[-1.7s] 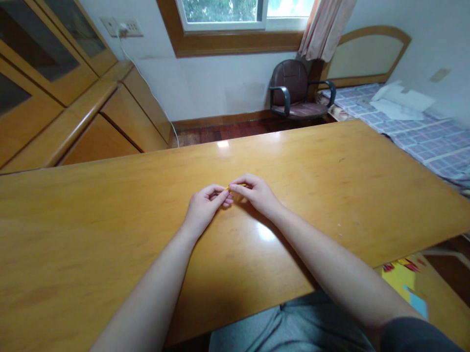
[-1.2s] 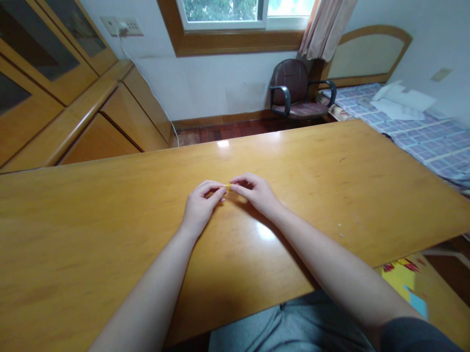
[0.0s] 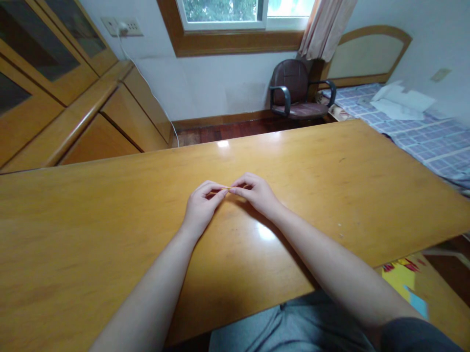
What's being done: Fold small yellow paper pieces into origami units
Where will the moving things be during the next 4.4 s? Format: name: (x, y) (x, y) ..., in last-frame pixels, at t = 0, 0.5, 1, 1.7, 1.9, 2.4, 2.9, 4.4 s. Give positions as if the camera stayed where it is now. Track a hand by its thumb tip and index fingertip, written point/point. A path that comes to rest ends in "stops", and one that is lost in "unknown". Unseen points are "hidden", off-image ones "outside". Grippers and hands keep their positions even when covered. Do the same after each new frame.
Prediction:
left hand: (227, 191)/(227, 192) (227, 190)/(226, 193) (220, 188)/(222, 193) (223, 187)/(222, 188) (222, 186)/(220, 193) (222, 187)/(222, 184) (226, 190)/(225, 189) (222, 187)/(222, 182)

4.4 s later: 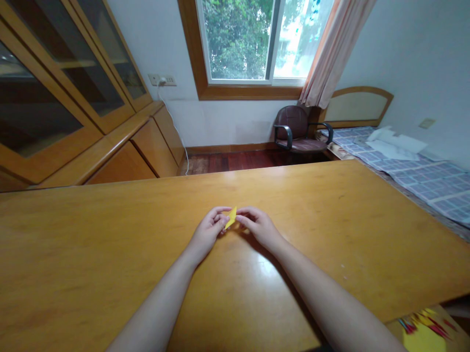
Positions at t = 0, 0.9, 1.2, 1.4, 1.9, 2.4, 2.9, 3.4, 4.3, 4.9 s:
left hand: (230, 217)/(230, 211) (232, 219)/(231, 222) (230, 218)/(229, 222) (232, 220)/(231, 226) (233, 220)/(231, 226) (226, 215)/(229, 221) (228, 216)/(228, 216) (231, 219)/(231, 222) (230, 218)/(230, 228) (232, 220)/(232, 226)
right hand: (237, 218)/(235, 217) (239, 218)/(240, 208) (236, 221)/(235, 219) (234, 222)/(233, 224) (240, 215)/(239, 222) (242, 211)/(241, 215) (240, 212)/(240, 218) (237, 217)/(238, 223) (237, 219)/(237, 223) (235, 222)/(236, 227)

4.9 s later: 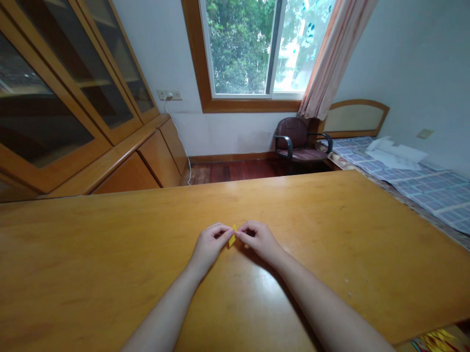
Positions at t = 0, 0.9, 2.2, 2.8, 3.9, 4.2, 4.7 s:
folded yellow paper: (233, 237) (234, 242) (236, 236) (238, 233) (240, 227) stops
left hand: (233, 231)/(233, 237) (236, 234)/(237, 240) (239, 242)/(238, 245) (239, 240)/(231, 249) (234, 234)/(235, 244) stops
right hand: (237, 233)/(237, 239) (238, 231)/(238, 235) (241, 230)/(241, 234) (243, 225)/(243, 230) (247, 219)/(246, 224) stops

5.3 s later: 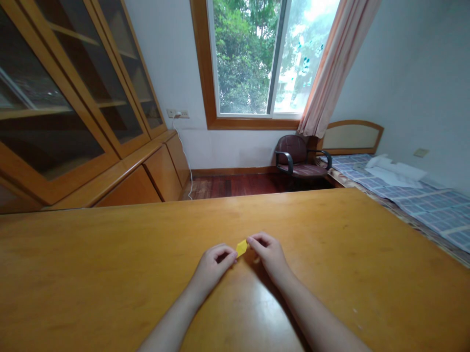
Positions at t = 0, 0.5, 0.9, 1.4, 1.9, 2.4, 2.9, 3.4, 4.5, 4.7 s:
left hand: (236, 253)/(234, 265) (238, 254)/(236, 257) (238, 256)/(236, 264) (238, 257)/(236, 268) (238, 255)/(237, 260) (233, 251)/(232, 263) (239, 248)/(237, 259) (241, 244)/(237, 250) stops

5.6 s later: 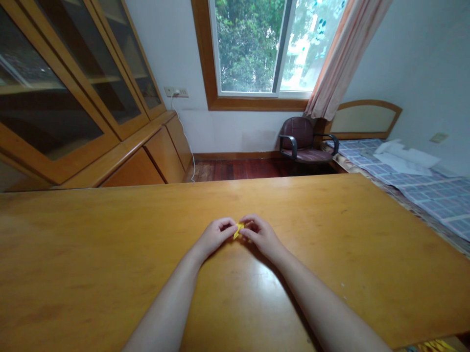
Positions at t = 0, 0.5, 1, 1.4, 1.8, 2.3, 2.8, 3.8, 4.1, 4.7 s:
folded yellow paper: (239, 231) (240, 224) (240, 225) (239, 227) (240, 224) (240, 224) (241, 223) (244, 217) stops
left hand: (239, 229)/(235, 235) (239, 226)/(236, 230) (239, 227)/(236, 232) (238, 227)/(235, 232) (238, 227)/(236, 232) (239, 228)/(236, 234) (240, 229)/(236, 234) (238, 224)/(238, 226) stops
right hand: (241, 231)/(241, 225) (242, 229)/(241, 229) (241, 232)/(238, 228) (243, 232)/(240, 226) (242, 231)/(241, 230) (241, 231)/(240, 230) (243, 231)/(239, 231) (247, 223)/(245, 225) stops

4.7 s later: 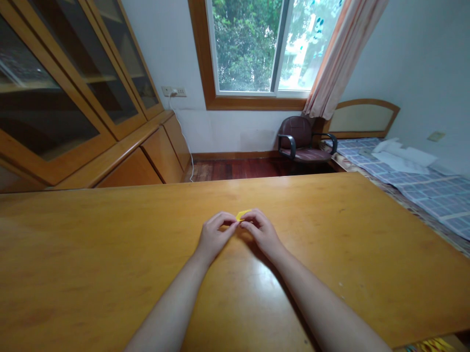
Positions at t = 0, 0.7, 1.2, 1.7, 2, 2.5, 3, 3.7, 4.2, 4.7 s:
right hand: (243, 223)/(242, 223) (245, 220)/(245, 222) (244, 221)/(243, 220) (244, 222)/(243, 219) (244, 222)/(243, 219) (245, 223)/(247, 211) stops

